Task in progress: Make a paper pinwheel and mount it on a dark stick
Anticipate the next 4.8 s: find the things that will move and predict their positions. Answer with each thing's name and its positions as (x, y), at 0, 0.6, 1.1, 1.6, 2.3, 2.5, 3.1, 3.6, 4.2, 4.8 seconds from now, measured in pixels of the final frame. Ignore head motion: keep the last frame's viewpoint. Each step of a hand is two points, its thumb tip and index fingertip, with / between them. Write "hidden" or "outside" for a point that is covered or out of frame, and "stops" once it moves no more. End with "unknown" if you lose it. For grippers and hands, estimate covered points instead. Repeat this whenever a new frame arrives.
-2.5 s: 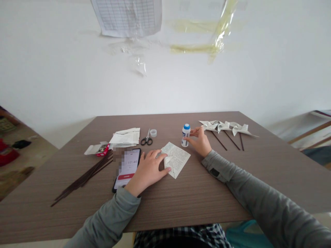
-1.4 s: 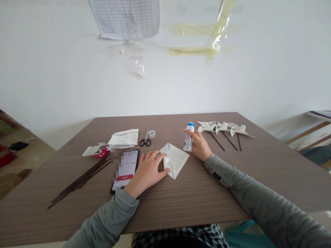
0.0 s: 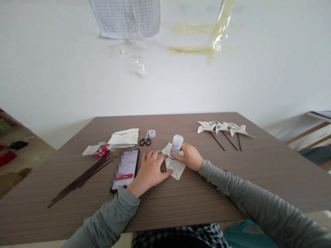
white glue bottle with blue top: (176, 146) (175, 148) (175, 148) (185, 140) (183, 139) (185, 136) (184, 136) (184, 136) (182, 136) (169, 128)
right hand: (169, 154)/(173, 153) (169, 155)/(171, 153) (169, 156)/(170, 152) (174, 146)/(177, 143) (185, 145)/(178, 134) (187, 142)/(180, 132) (185, 142)/(178, 139) (181, 141)/(187, 133) (179, 141)/(180, 134) (167, 134)/(167, 127)

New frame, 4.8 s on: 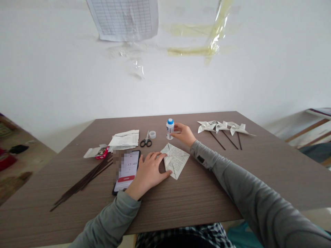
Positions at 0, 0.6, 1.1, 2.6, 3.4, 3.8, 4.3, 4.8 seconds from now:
white glue bottle with blue top: (170, 129) (157, 129) stops
right hand: (168, 135)/(168, 128) (157, 134)/(156, 127) (159, 133)/(157, 125) (176, 175)/(177, 168) (176, 174)/(176, 167) (177, 169)/(174, 165) (177, 166)/(174, 167) (176, 161)/(178, 166)

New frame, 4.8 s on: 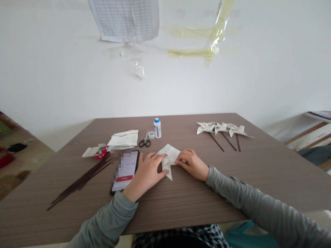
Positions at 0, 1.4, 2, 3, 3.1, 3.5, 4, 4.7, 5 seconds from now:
left hand: (164, 171)/(167, 156) (168, 172)/(172, 162) (169, 172)/(172, 162) (168, 172)/(171, 158) (168, 172)/(171, 160) stops

